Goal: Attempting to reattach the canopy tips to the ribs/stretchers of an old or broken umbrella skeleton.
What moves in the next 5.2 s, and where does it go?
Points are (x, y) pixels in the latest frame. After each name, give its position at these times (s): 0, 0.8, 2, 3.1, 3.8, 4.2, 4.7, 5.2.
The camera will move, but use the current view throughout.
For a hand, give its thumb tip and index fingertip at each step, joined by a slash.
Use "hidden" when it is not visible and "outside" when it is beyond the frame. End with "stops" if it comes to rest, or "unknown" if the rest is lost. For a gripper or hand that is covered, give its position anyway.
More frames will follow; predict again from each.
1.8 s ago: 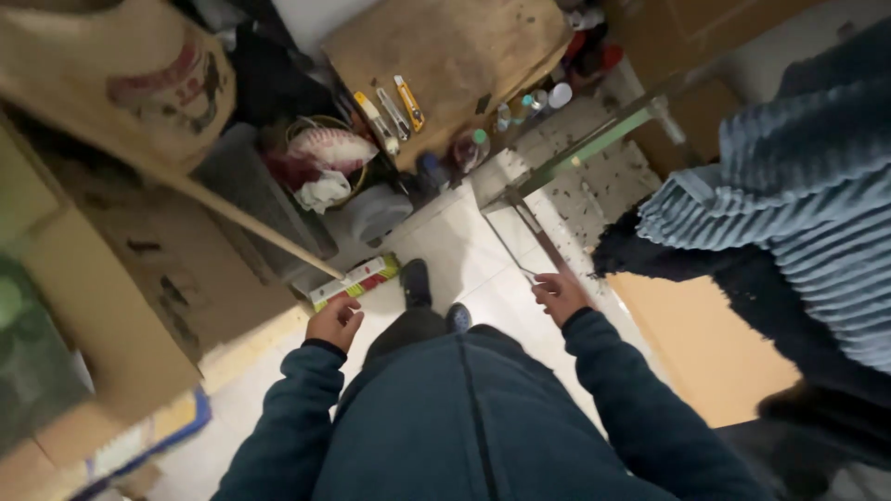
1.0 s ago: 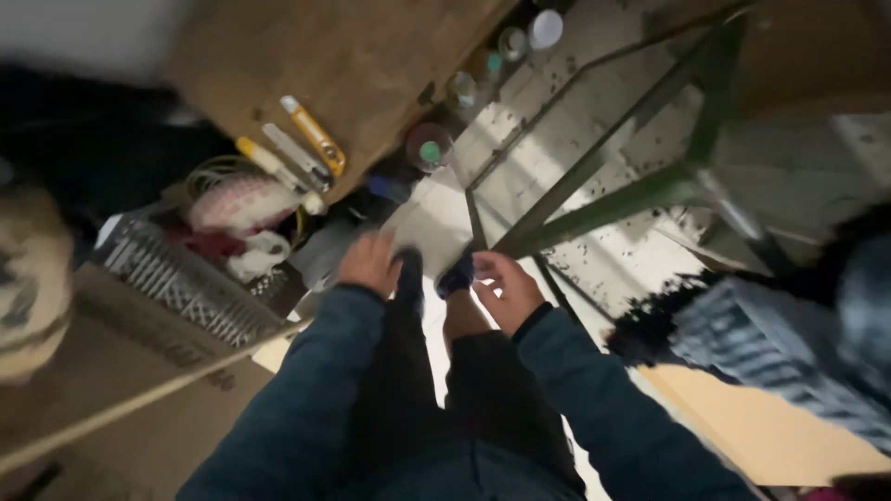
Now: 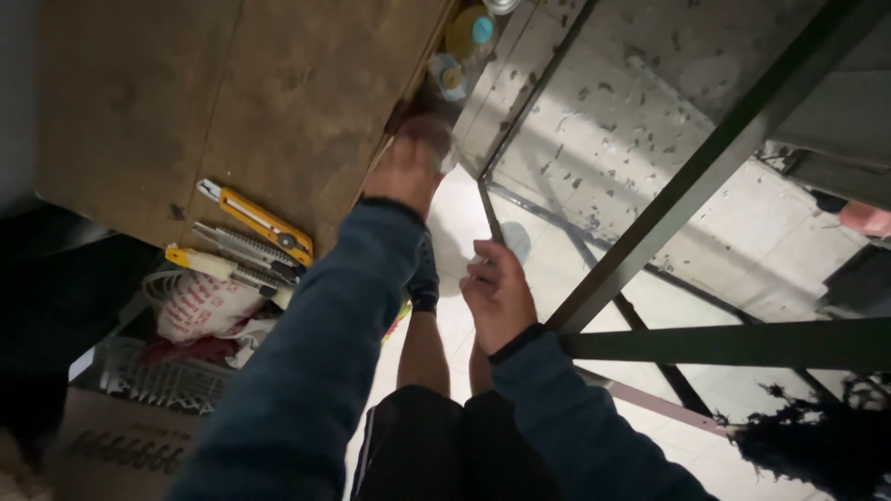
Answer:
clear bottle with green cap and red liquid: (425, 139) (444, 121) (454, 119) (446, 144) (478, 182) (475, 198) outside outside
left hand: (440, 174)/(429, 144) (465, 144)/(428, 120) (462, 143)/(452, 116) (449, 198)/(464, 175) (490, 246)/(488, 212) (470, 272)/(467, 192) (382, 33)/outside (387, 30)/outside
right hand: (464, 286)/(477, 249) (459, 299)/(472, 259) (455, 315)/(467, 274) (449, 314)/(460, 276) (464, 286)/(498, 233) (489, 250)/(529, 211) outside outside

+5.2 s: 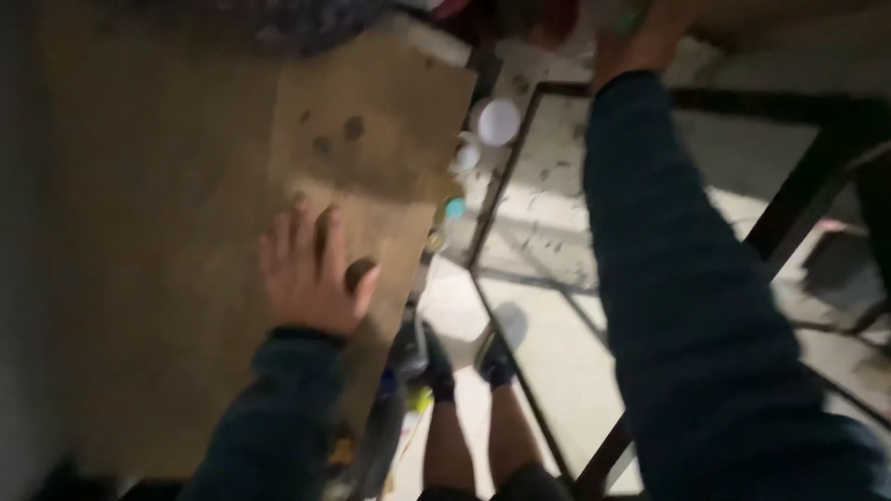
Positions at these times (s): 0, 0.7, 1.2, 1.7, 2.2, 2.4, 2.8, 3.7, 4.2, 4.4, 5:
clear bottle with green cap and red liquid: (585, 21) (538, 10) hidden hidden hidden hidden hidden hidden hidden hidden (559, 3)
dark bottle with blue cap: (400, 362) (400, 362) (400, 362) (400, 362) (374, 333) (378, 337) (376, 332) (401, 268) (406, 289) stops
left hand: (374, 269)/(335, 218) (366, 272)/(328, 223) (372, 267)/(337, 220) (380, 339)/(363, 311) (391, 326)/(377, 340) (398, 333)/(366, 348) (399, 329)/(369, 340) (415, 295)/(380, 273) outside (304, 467)/(273, 478) (313, 460)/(274, 466)
right hand: (599, 31)/outside (575, 18)/outside (555, 90)/(560, 78) (438, 454)/(438, 419) (471, 442)/(466, 421) (469, 436)/(463, 416) (475, 432)/(472, 414) (472, 437)/(470, 414) (454, 459)/(445, 427) (394, 469)/(384, 436) (319, 442)/(304, 409)

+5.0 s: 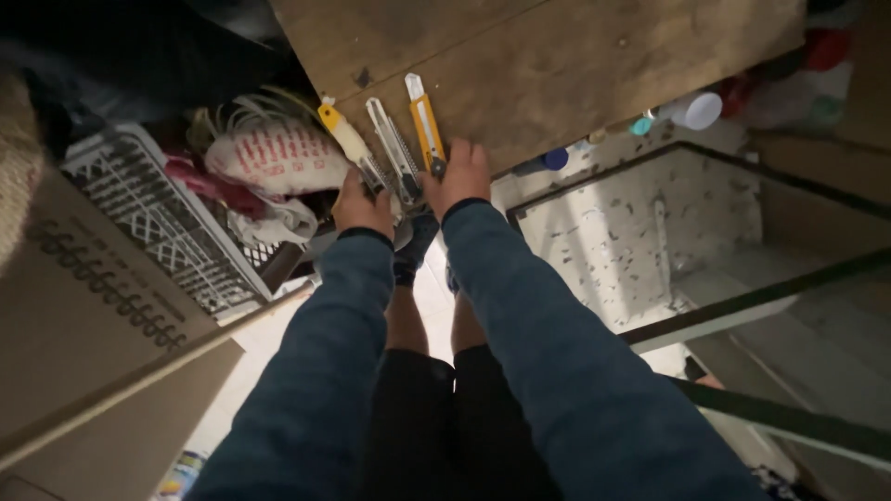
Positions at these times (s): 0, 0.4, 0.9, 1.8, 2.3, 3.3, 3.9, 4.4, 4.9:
orange utility knife: (425, 127) (431, 116) (430, 107) (428, 111) (432, 118) (418, 137) stops
silver utility knife: (394, 147) (394, 147) (382, 126) (389, 144) stops
white bag of cotton waste with red print: (276, 157) (276, 157) (276, 157) (276, 157) (276, 157) (276, 157) (256, 158) (262, 157) (275, 154)
dark red rag: (212, 188) (212, 188) (212, 188) (212, 188) (212, 188) (212, 188) (214, 176) (215, 174) (222, 170)
crumpled white rag: (276, 223) (276, 223) (276, 223) (276, 223) (276, 223) (276, 223) (276, 223) (276, 223) (271, 163)
left hand: (384, 190)/(354, 163) (385, 186)/(355, 161) (386, 177)/(364, 158) (395, 181)/(380, 168) (393, 184)/(374, 162) (340, 340)/(334, 331) (262, 168)/(228, 171) (270, 194)/(258, 201) (251, 180)/(222, 179)
right hand: (423, 177)/(451, 141) (440, 164)/(454, 128) (400, 164)/(403, 128) (436, 150)/(439, 119) (441, 158)/(451, 128) (384, 296)/(376, 278) (280, 180)/(266, 132) (295, 185)/(295, 156) (292, 190)/(293, 147)

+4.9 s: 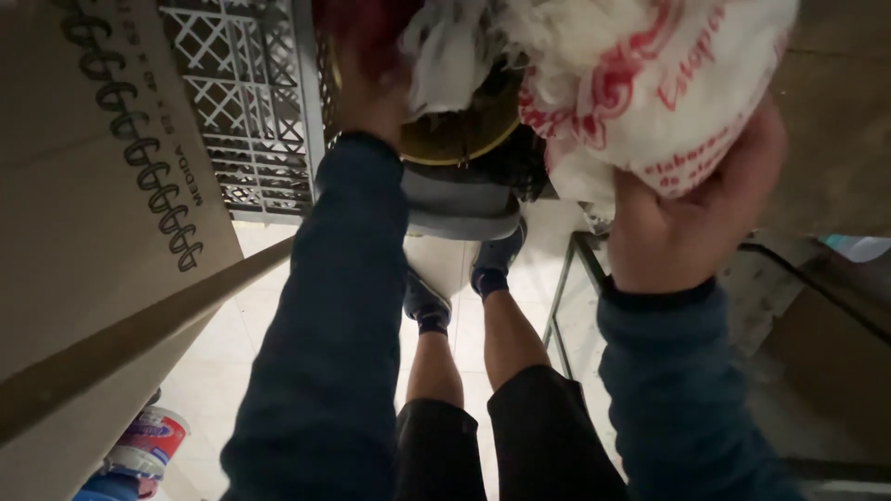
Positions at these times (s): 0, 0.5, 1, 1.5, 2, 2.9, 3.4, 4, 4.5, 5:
white bag of cotton waste with red print: (654, 84) (629, 99) (595, 101) (478, 62) (447, 59) (451, 62) (431, 77) stops
crumpled white rag: (448, 58) (425, 58) (431, 73) (375, 51) (350, 37) hidden hidden hidden hidden hidden
left hand: (398, 65)/(347, 39) (440, 96)/(376, 45) (429, 105)/(378, 50) (428, 139)/(414, 93) (440, 75)/(371, 1) (430, 76)/(371, 11) (389, 254)/(378, 232) (262, 450)/(250, 418) outside unknown
right hand: (619, 147)/(732, 95) (600, 164)/(698, 121) (582, 162)/(671, 116) (481, 133)/(530, 60) (446, 163)/(423, 126) (467, 163)/(489, 99) (533, 320)/(548, 277) (584, 448)/(620, 405) outside unknown

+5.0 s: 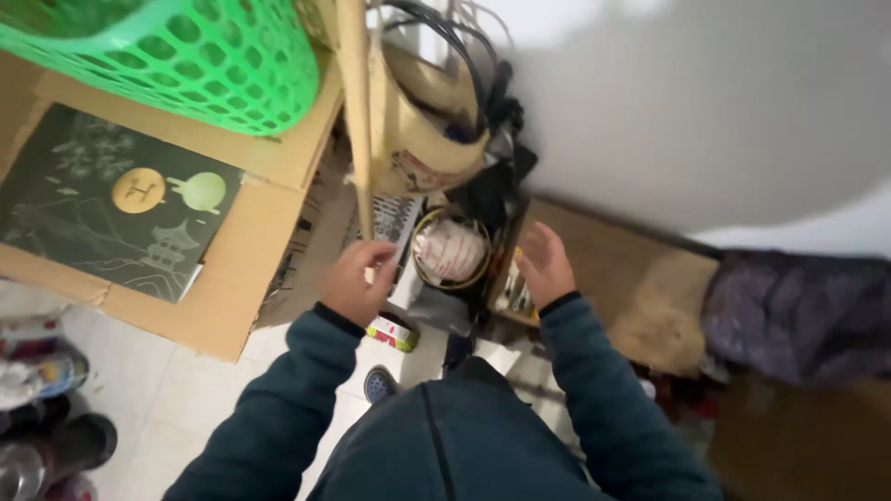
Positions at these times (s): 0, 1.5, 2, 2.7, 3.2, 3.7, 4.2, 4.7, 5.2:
burlap bag with cables: (425, 125) (422, 103) (418, 115) (420, 126) (428, 135) (417, 146) (397, 166) (429, 142) (432, 135)
black and silver umbrella: (501, 160) (501, 160) (501, 160) (490, 125) (510, 142) (519, 134) (570, 172) (577, 160) (708, 183)
left hand: (389, 261)/(390, 249) (434, 215)/(421, 172) (446, 195)/(431, 160) (406, 188)/(404, 173) (402, 189)/(404, 176) (384, 189)/(379, 178) (347, 173)/(326, 177) (417, 179)/(404, 172) (480, 244)/(458, 184)
right hand: (518, 258)/(536, 226) (450, 176)/(458, 133) (457, 184)/(455, 148) (517, 105)/(525, 85) (562, 127)/(577, 110) (594, 117)/(613, 100) (723, 157)/(747, 145) (688, 124)/(718, 107) outside

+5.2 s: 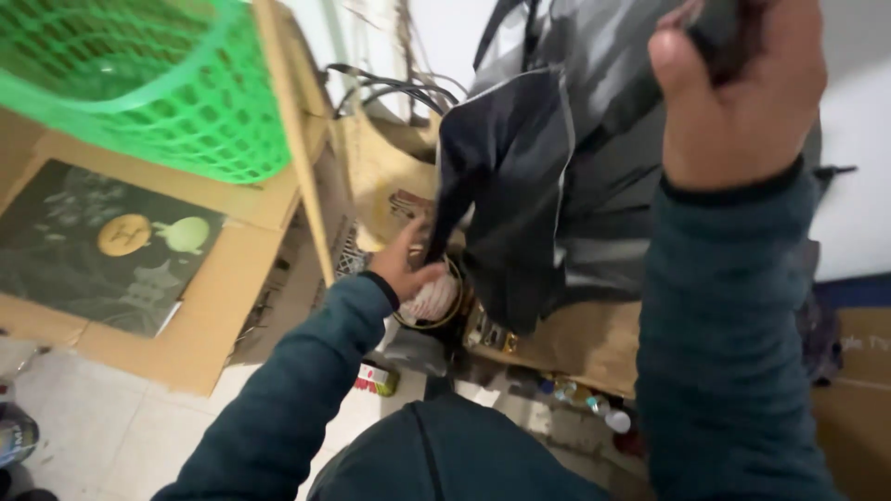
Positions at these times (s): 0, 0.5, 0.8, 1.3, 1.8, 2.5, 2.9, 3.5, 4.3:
black and silver umbrella: (571, 181) outside outside outside outside outside outside outside outside
left hand: (440, 267)/(420, 217) outside/(258, 411) outside outside outside outside outside outside outside

